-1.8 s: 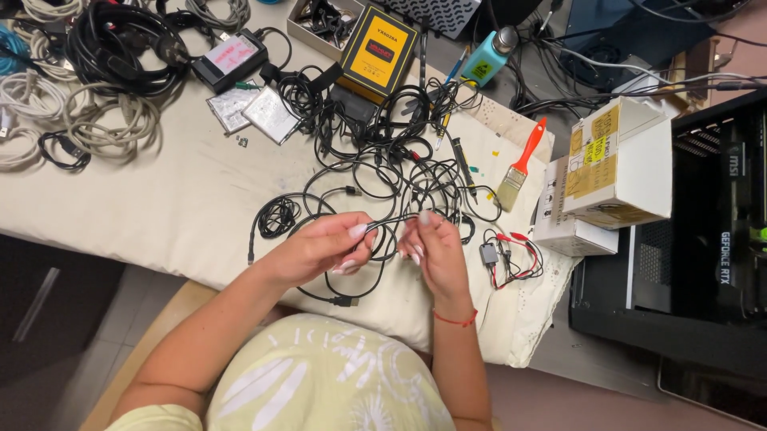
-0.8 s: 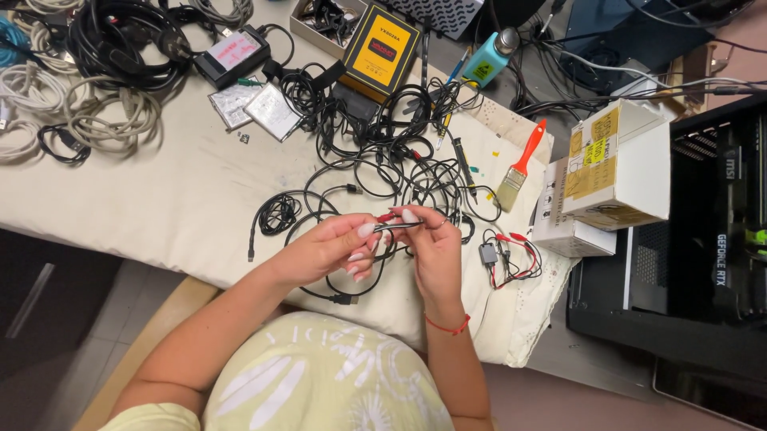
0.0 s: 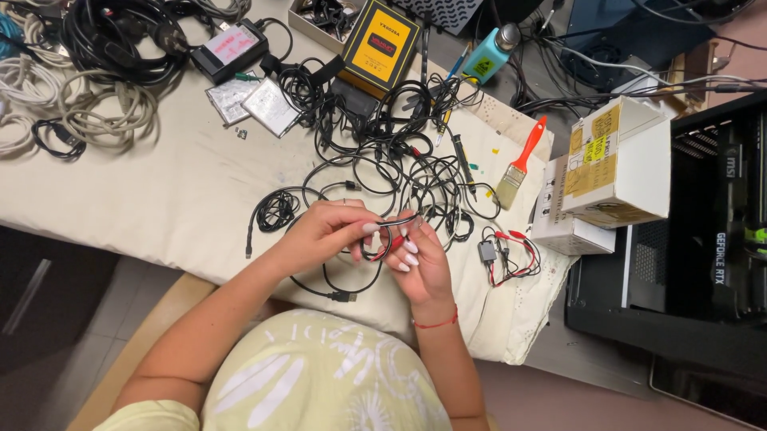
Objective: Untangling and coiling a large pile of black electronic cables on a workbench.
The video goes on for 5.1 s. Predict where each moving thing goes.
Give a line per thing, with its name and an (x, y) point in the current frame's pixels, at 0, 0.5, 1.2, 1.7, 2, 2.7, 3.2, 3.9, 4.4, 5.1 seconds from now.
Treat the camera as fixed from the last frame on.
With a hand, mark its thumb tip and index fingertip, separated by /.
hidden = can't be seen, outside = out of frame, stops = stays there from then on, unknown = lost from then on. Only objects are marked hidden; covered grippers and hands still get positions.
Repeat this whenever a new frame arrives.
thin black cable with red connectors: (388, 231) (383, 229) (382, 235) (389, 226) (376, 235) (377, 227) (363, 229) (384, 226) (380, 228) (389, 227)
left hand: (371, 225)/(383, 233) (367, 216)/(380, 208) (371, 220)/(378, 215) (375, 216)/(380, 214) (371, 210)/(377, 210) (366, 209)/(366, 209) (352, 204)/(355, 207) (368, 219)/(376, 216) (365, 226)/(370, 228) (377, 222)/(382, 224)
right hand: (410, 219)/(404, 233) (393, 225)/(388, 230) (367, 236)/(368, 231) (400, 231)/(375, 232) (381, 233)/(361, 250) (370, 240)/(375, 219) (387, 278)/(376, 230) (395, 231)/(374, 230) (396, 235)/(387, 245) (403, 232)/(400, 227)

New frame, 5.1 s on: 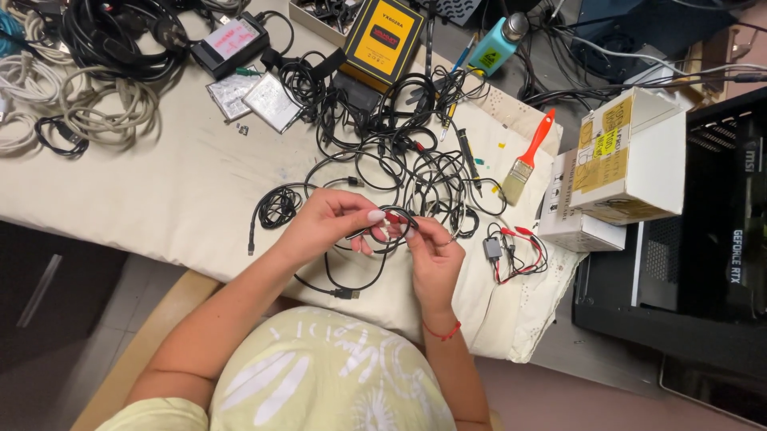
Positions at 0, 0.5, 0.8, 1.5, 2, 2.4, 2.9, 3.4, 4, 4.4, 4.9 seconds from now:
thin black cable with red connectors: (393, 223) (391, 225) (391, 220) (388, 228) (385, 227) (383, 220) (326, 200) (39, 134) outside stops
left hand: (380, 218)/(386, 220) (374, 210)/(374, 202) (383, 213)/(380, 197) (378, 249)/(368, 228) (380, 235)/(345, 218) (377, 228)/(344, 216) (321, 215)/(300, 195) (36, 125)/(20, 104) outside (222, 161)/(219, 156) (333, 169)/(332, 173)
right hand: (408, 228)/(405, 223) (409, 235)/(409, 234) (395, 232)/(388, 226) (397, 221)/(394, 242) (401, 228)/(394, 239) (397, 220)/(414, 200) (335, 208)/(350, 174) (289, 215)/(294, 190) (332, 213)/(335, 202) (412, 237)/(410, 232) (451, 243)/(451, 238)

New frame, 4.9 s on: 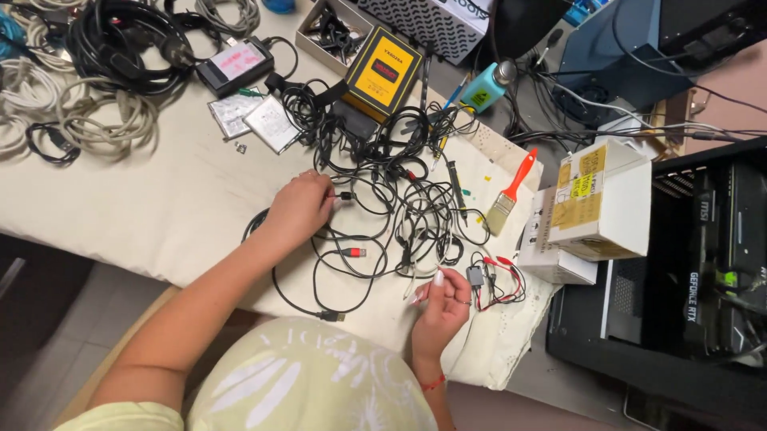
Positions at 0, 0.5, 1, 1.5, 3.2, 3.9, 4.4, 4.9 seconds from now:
black USB cable with red plugs: (350, 266) (367, 214) (420, 210) (390, 186) hidden hidden (365, 255) (365, 255)
tangled pile of black cables: (383, 177) (383, 177) (383, 177) (390, 174) (401, 195) (387, 178) (401, 190) (401, 190)
left hand: (329, 198)/(328, 201) (362, 167)/(358, 164) (361, 225)/(365, 237) (252, 128)/(261, 148) (372, 159)/(378, 148) (351, 129)/(346, 126) (349, 213)/(372, 202) (336, 233)/(369, 216)
right hand: (439, 278)/(439, 273) (393, 255)/(388, 250) (503, 193)/(512, 197) (527, 234)/(541, 241) unknown

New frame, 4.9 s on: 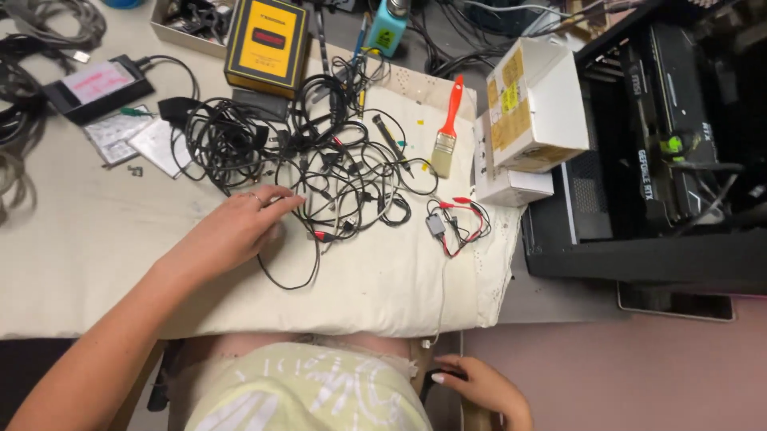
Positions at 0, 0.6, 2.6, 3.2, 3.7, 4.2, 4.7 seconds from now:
black USB cable with red plugs: (309, 239) (305, 224) (449, 236) (327, 195) (302, 186) (330, 202) (313, 219)
left hand: (272, 227)/(299, 199) (293, 214)/(296, 187) (187, 3)/(186, 65) (278, 120)/(270, 147) (245, 154)/(271, 93) (276, 230)/(279, 270) (314, 220)/(307, 216)
right hand: (437, 375)/(435, 359) (301, 218)/(299, 198) (726, 216)/(721, 220) (378, 194)/(370, 157) (329, 227)/(319, 213) (373, 175)/(386, 178) (325, 254)/(330, 252)

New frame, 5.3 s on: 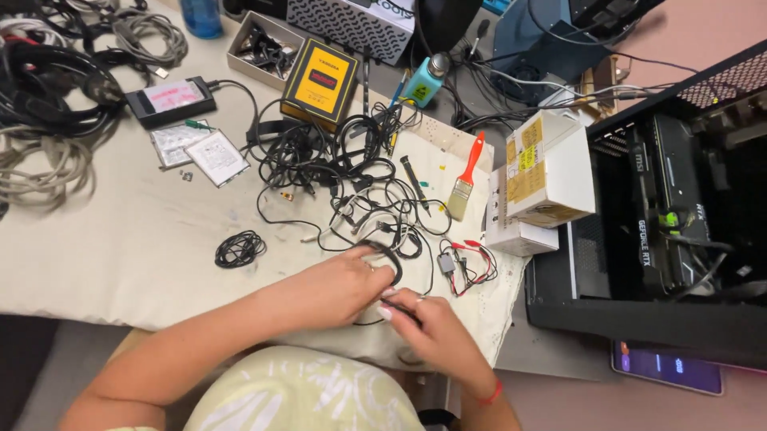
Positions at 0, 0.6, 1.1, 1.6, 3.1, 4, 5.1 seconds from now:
black USB cable with red plugs: (383, 266) (348, 258) (342, 252) (333, 221) (356, 237) (331, 205) (318, 207)
left hand: (369, 296)/(376, 294) (334, 249)/(307, 280) (326, 241)/(311, 275) (318, 221)/(323, 245) (356, 244)/(348, 258) (322, 190)/(330, 210) (302, 178)/(329, 200)
right hand: (387, 313)/(380, 308) (613, 364)/(632, 377) (624, 364)/(622, 375) (642, 370)/(644, 374) (397, 219)/(390, 216) (340, 196)/(342, 187) (354, 228)/(335, 203)

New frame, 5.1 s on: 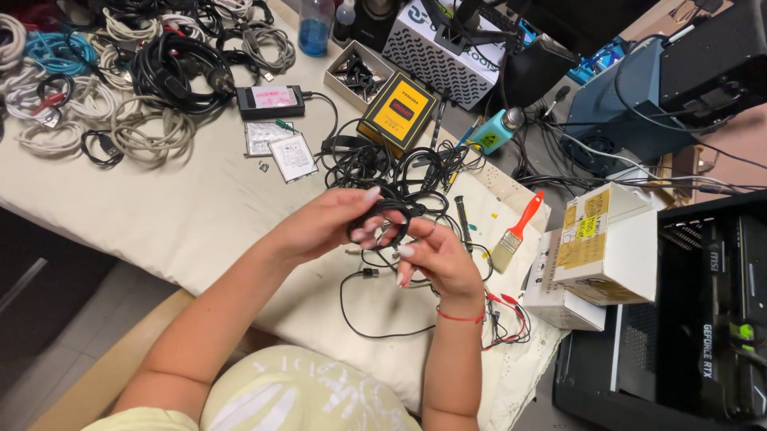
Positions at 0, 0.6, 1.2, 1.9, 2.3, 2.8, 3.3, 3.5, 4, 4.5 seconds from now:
black USB cable with red plugs: (381, 224) (394, 239) (385, 220) (377, 240) (318, 220) (130, 108) (78, 69) stops
small coiled thin black cable: (284, 241) (284, 241) (284, 241) (284, 241) (284, 241) (284, 241) (284, 241) (284, 241) (295, 235) (231, 167)
left hand: (378, 193)/(395, 220) (379, 249)/(392, 234) (378, 215)/(379, 199) (365, 246)/(352, 235) (311, 232)/(309, 230) (109, 106)/(120, 116) (70, 70)/(2, 44) (182, 137)/(174, 122) (286, 242)/(282, 234) (235, 186)/(229, 186)
right hand: (405, 253)/(393, 225) (416, 254)/(406, 235) (405, 244)/(407, 221) (398, 270)/(394, 225) (335, 254)/(344, 198) (344, 249)/(343, 234) (424, 271)/(427, 263) (414, 280)/(416, 272) (400, 312)/(400, 303) (400, 320)/(401, 311)

